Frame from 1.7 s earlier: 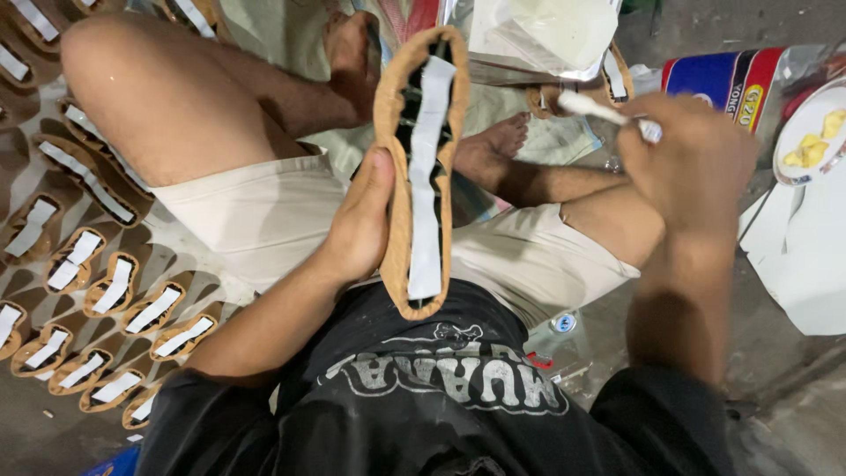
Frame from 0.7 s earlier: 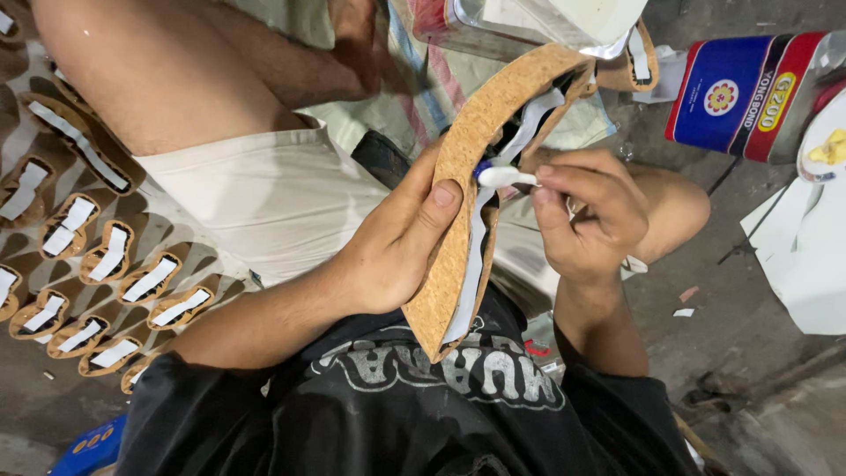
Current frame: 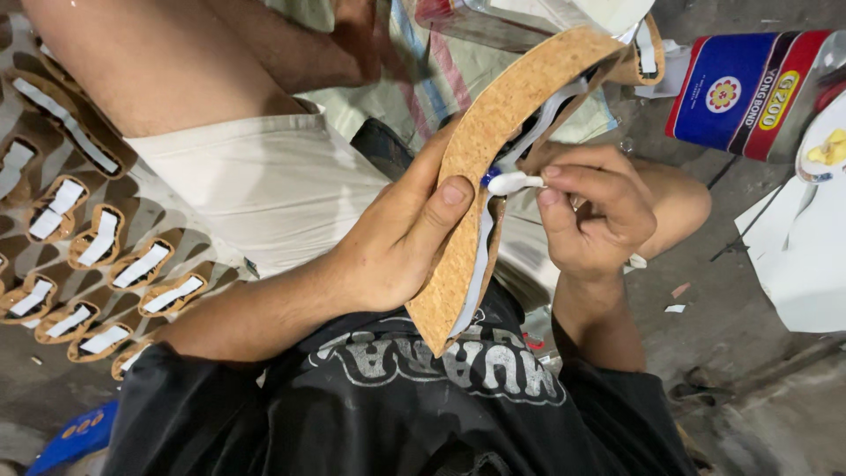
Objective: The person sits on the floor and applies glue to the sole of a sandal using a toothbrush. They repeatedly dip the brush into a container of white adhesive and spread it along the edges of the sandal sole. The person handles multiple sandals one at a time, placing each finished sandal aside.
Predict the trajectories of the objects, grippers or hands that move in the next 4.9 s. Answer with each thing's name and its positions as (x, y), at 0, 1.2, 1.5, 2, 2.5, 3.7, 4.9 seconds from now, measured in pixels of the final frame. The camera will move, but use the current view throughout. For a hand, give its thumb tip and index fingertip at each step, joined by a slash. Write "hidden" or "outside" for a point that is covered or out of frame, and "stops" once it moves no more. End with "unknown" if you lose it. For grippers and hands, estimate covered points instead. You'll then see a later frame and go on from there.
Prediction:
white and blue toothbrush: (539, 181) (791, 29) (636, 110) (534, 173) (527, 191) (515, 227) (537, 201)
cork wedge sandal sole with white strip: (484, 182) (443, 81) (442, 77) (483, 116) (467, 113) (446, 112) (478, 147)
left hand: (462, 187)/(477, 118) (403, 92)/(440, 76) (403, 90)/(429, 48) (453, 142)/(450, 67) (437, 131)/(442, 65) (409, 117)/(436, 73) (437, 243)/(463, 124)
right hand: (543, 183)/(557, 172) outside (649, 122)/(652, 111) (535, 185)/(545, 172) (530, 198)/(545, 189) (521, 223)/(529, 208) (548, 208)/(558, 193)

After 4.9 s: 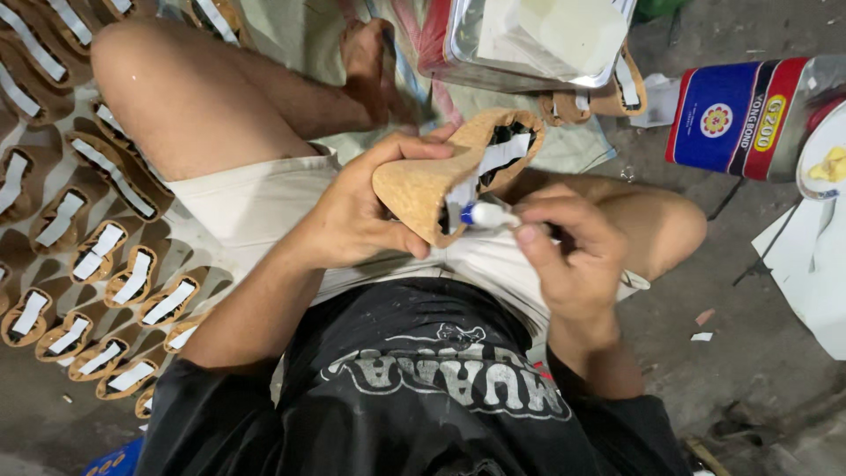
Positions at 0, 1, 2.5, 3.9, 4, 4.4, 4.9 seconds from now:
white and blue toothbrush: (516, 221) (501, 217) (499, 170) (528, 171) (544, 144) (527, 163) (494, 207)
cork wedge sandal sole with white strip: (456, 175) (444, 206) (429, 211) (463, 193) (466, 203) (458, 197) (452, 178)
left hand: (424, 258)/(444, 158) (422, 260)/(459, 189) (382, 118)/(445, 111) (421, 172)/(456, 133) (426, 183)/(457, 137) (415, 186)/(439, 134) (407, 180)/(422, 120)
right hand: (526, 227)/(533, 212) (512, 211)/(518, 200) (509, 172)/(514, 162) (541, 177)/(548, 163) (552, 164)/(560, 148) (531, 172)/(543, 161) (499, 210)/(509, 201)

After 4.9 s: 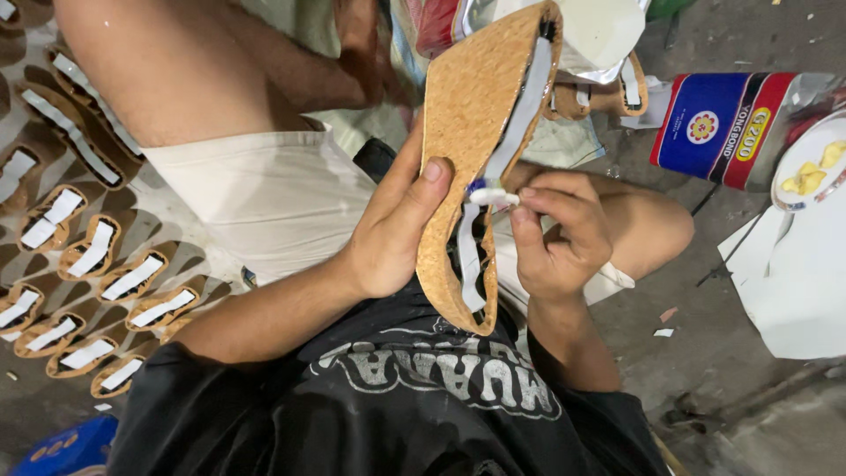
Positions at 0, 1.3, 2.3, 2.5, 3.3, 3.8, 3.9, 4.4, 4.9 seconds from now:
white and blue toothbrush: (516, 200) (665, 22) (484, 190) (483, 230) (485, 246) (500, 250) (504, 239) (664, 319) (639, 268)
cork wedge sandal sole with white strip: (482, 165) (442, 95) (478, 118) (472, 113) (463, 125) (453, 127) (452, 126) (445, 110) (481, 105)
left hand: (438, 164)/(453, 99) (377, 92)/(453, 108) (412, 135)/(438, 84) (397, 135)/(433, 87) (401, 115)/(443, 77) (384, 103)/(453, 97) (378, 103)/(450, 94) (359, 83)/(429, 67) (383, 101)/(460, 106)
right hand: (519, 203)/(533, 195) (650, 24)/(652, 7) (490, 199)/(496, 188) (488, 224)/(495, 214) (495, 238)/(502, 225) (501, 240)/(508, 227) (505, 231)/(514, 219) (634, 310)/(627, 276) (629, 282)/(599, 256)

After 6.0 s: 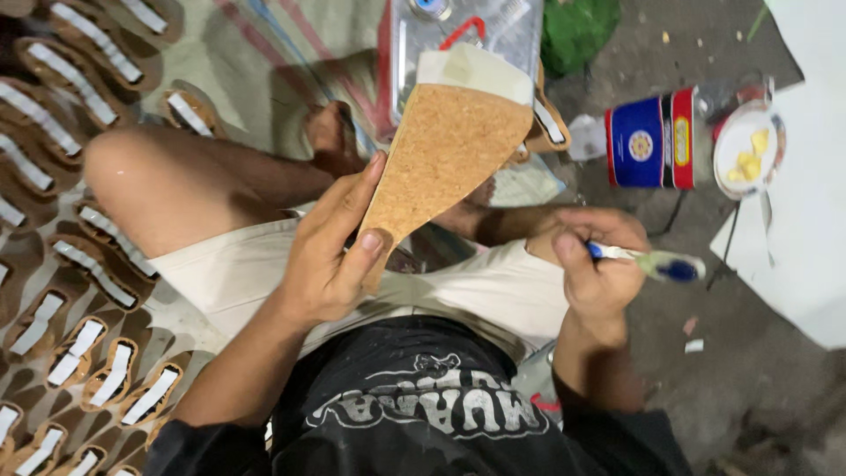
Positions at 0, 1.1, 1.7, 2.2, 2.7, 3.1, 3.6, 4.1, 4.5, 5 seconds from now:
white and blue toothbrush: (637, 259) (441, 266) (496, 211) (548, 145) (594, 87) (627, 45) (576, 69) (569, 78) (564, 85) (736, 74)
cork wedge sandal sole with white strip: (436, 165) (43, 203) (149, 44) hidden hidden hidden hidden outside outside hidden
left hand: (376, 231)/(375, 158) (41, 207)/(47, 203) (167, 28)/(157, 35) unknown
right hand: (564, 233)/(566, 213) (432, 262)/(438, 264) (462, 238)/(452, 210) (477, 233)/(469, 229) (589, 133)/(607, 126) (580, 57)/(612, 42) (542, 73)/(560, 64) (529, 85)/(548, 84) (535, 77)/(562, 75) (676, 72)/(733, 60)

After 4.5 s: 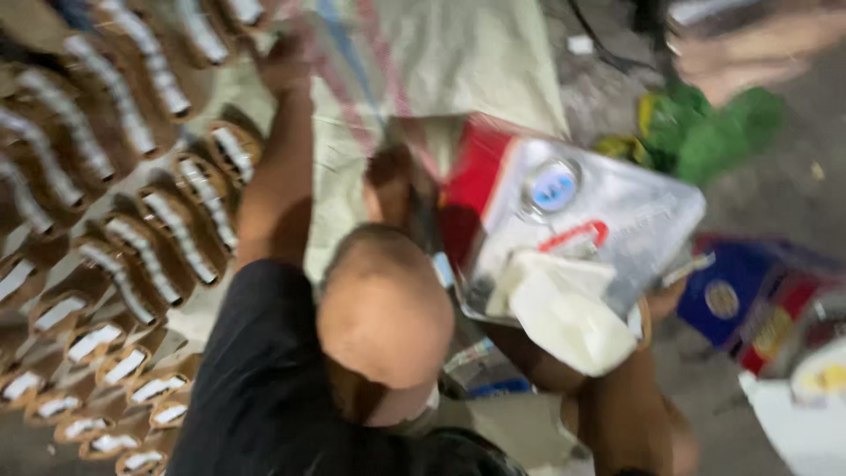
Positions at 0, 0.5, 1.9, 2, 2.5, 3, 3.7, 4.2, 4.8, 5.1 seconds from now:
white and blue toothbrush: (681, 272) outside outside outside outside outside (606, 398) outside outside outside
cork wedge sandal sole with white strip: hidden (824, 372) outside outside outside outside (451, 431) outside outside outside
left hand: (246, 18)/(249, 3) (285, 294)/(315, 234) outside/(487, 458) outside outside outside (427, 430)/(456, 408) outside/(471, 442) outside outside
right hand: (650, 249)/(684, 253) (833, 457)/outside outside outside outside outside (635, 371)/(635, 362) outside outside outside

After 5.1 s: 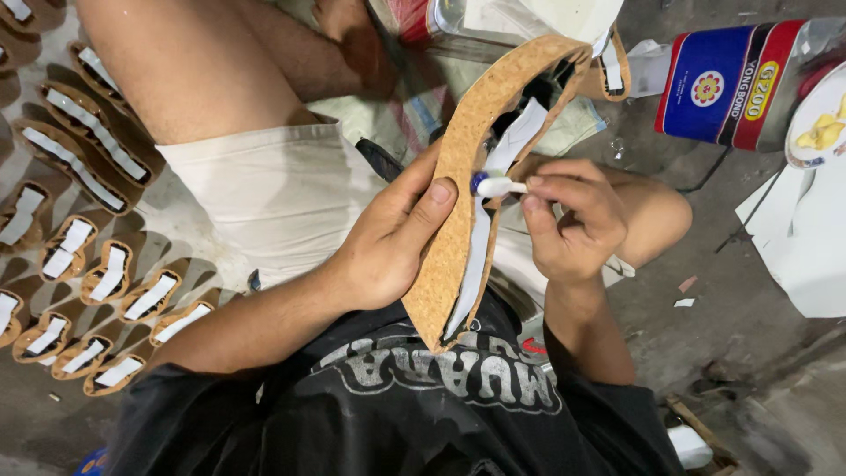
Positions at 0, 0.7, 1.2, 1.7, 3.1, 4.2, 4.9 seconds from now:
white and blue toothbrush: (524, 188) (523, 200) (504, 247) (501, 240) (514, 185) (521, 206) (484, 246)
cork wedge sandal sole with white strip: (478, 188) (479, 184) (467, 168) (442, 123) (472, 136) (457, 143) (430, 144)
left hand: (447, 188)/(472, 139) (446, 197)/(461, 133) (429, 186)/(445, 123) (401, 117)/(432, 102) (437, 161)/(437, 96) (430, 153)/(427, 94) (398, 136)/(404, 82)
right hand: (530, 193)/(539, 184) (526, 203)/(538, 190) (518, 234)/(524, 227) (524, 234)/(527, 226) (521, 193)/(530, 181) (525, 216)/(534, 200) (488, 244)/(499, 234)

